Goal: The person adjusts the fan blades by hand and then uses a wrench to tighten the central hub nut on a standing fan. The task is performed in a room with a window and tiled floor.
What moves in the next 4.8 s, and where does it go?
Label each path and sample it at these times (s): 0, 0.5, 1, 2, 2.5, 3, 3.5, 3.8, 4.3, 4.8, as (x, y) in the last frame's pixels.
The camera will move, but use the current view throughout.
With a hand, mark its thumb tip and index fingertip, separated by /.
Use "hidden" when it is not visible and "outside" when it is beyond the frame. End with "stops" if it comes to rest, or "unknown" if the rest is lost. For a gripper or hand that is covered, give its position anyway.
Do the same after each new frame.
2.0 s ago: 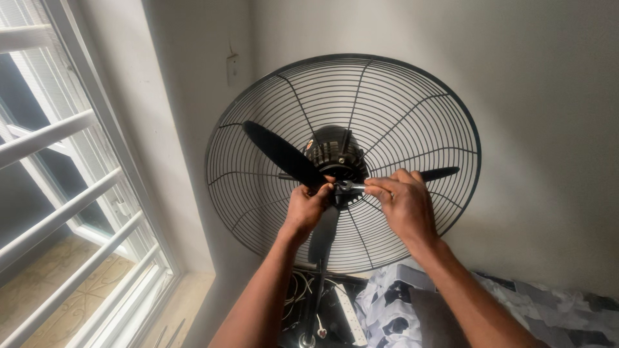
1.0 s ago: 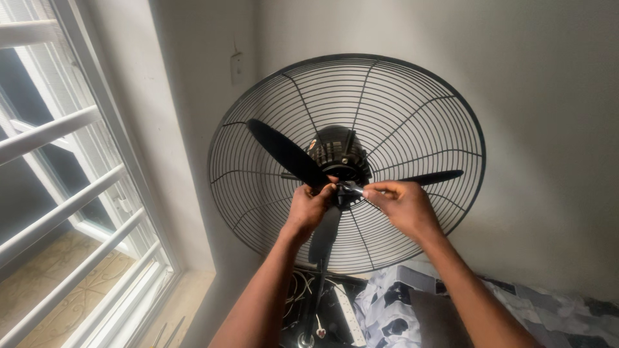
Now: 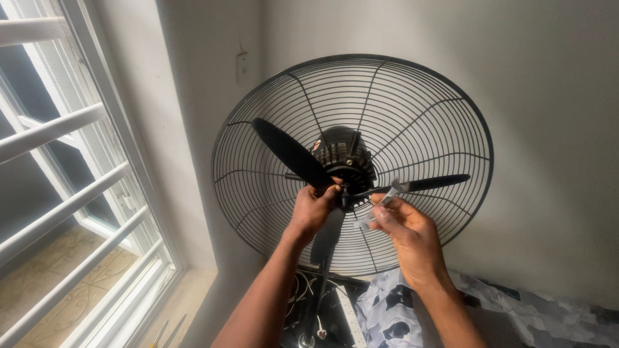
silver open-ended wrench: (381, 205) (383, 209) (379, 196) (369, 195) (366, 195) (367, 197) (353, 205) (314, 176) (371, 193) (373, 192)
left hand: (336, 186)/(341, 183) (336, 186)/(341, 181) (335, 185)/(341, 183) (335, 185)/(341, 182) (333, 186)/(338, 181) (335, 186)/(341, 182) (334, 188)/(338, 188) (320, 190)/(331, 192) (334, 187)/(339, 183) (335, 187)/(340, 184)
right hand: (379, 210)/(373, 199) (378, 215)/(372, 200) (388, 200)/(377, 192) (366, 196)/(363, 192) (367, 203)/(364, 193) (370, 199)/(363, 192) (353, 206)/(351, 193) (315, 175)/(309, 170) (374, 199)/(374, 193) (379, 196)/(381, 192)

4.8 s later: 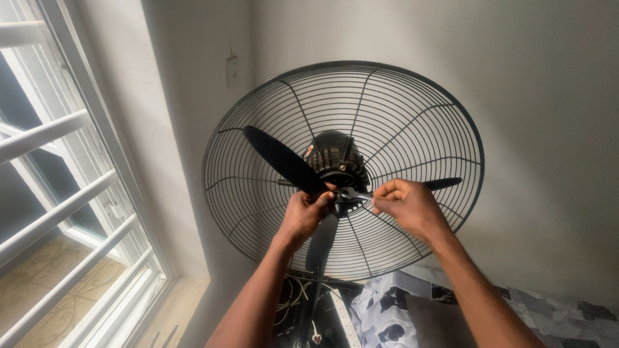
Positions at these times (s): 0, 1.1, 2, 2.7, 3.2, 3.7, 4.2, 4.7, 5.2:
silver open-ended wrench: (368, 197) (328, 212) (374, 196) (360, 207) (364, 204) (361, 205) (352, 185) (369, 202) (362, 202)
right hand: (375, 201)/(376, 198) (324, 211)/(336, 203) (378, 199)/(375, 194) (365, 213)/(363, 202) (369, 209)/(367, 199) (365, 211)/(360, 195) (358, 197)/(359, 185) (373, 204)/(371, 200) (365, 203)/(365, 196)

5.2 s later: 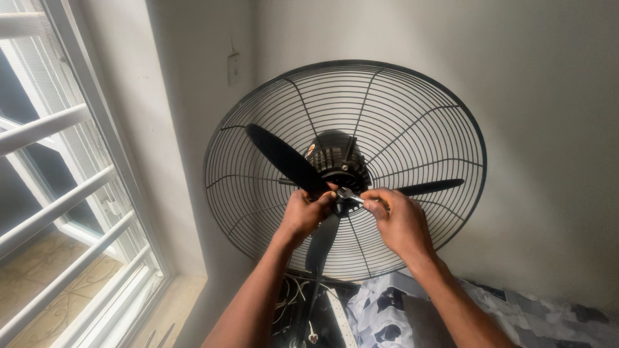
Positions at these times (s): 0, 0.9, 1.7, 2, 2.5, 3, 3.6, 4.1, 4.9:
silver open-ended wrench: (363, 202) (309, 194) (371, 202) (374, 188) (366, 188) (366, 187) (365, 188) (359, 197) (351, 181)
left hand: (330, 192)/(337, 188) (328, 198)/(329, 201) (332, 194)/(338, 189) stops
right hand: (365, 204)/(366, 197) (334, 189)/(329, 201) (360, 211)/(366, 201) (366, 194)/(362, 188) (359, 195)/(360, 192) (360, 193)/(358, 190) (361, 192)/(356, 189) (356, 206)/(356, 193) (349, 190)/(345, 173)

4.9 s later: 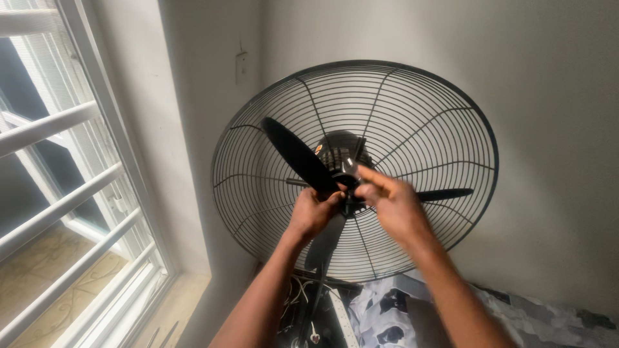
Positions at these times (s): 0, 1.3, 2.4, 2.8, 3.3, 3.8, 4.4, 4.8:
silver open-ended wrench: (363, 182) (378, 193) (373, 194) (372, 193) (358, 207) (359, 196) (385, 188) (380, 192)
right hand: (360, 191)/(356, 174) (369, 200)/(366, 192) (369, 198)/(368, 193) (368, 198)/(367, 191) (352, 212)/(352, 207) (358, 208)/(360, 188) (385, 189)/(379, 187) (381, 193)/(376, 191)

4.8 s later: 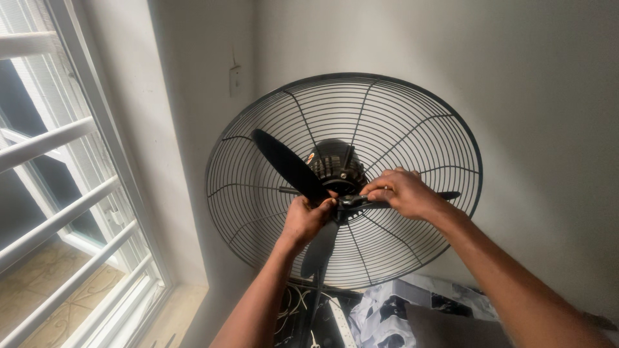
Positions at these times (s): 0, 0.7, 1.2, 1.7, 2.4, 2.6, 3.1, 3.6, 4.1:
silver open-ended wrench: (368, 197) (369, 196) (363, 198) (333, 217) (374, 197) (371, 196) (363, 200) (337, 219) (361, 180)
right hand: (369, 198)/(364, 196) (369, 195)/(363, 195) (365, 198)/(360, 196) (330, 228)/(335, 209) (368, 203)/(366, 196) (368, 200)/(365, 196) (360, 203)/(359, 198) (330, 219)/(333, 206) (362, 194)/(360, 174)

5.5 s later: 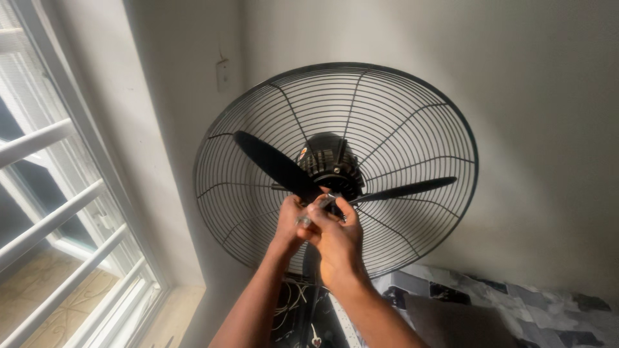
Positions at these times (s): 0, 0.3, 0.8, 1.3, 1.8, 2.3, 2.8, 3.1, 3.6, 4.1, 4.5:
silver open-ended wrench: (318, 210) (352, 178) (359, 188) (359, 188) (360, 188) (357, 194) (322, 218) (347, 228) (355, 219) (354, 219) (340, 218)
right hand: (317, 210)/(330, 200) (353, 191)/(348, 171) (356, 190)/(349, 188) (356, 191)/(348, 190) (359, 189)/(350, 188) (356, 199)/(354, 192) (319, 218)/(333, 208) (346, 237)/(349, 222) (361, 219)/(353, 213) (358, 217)/(351, 211) (344, 217)/(340, 206)

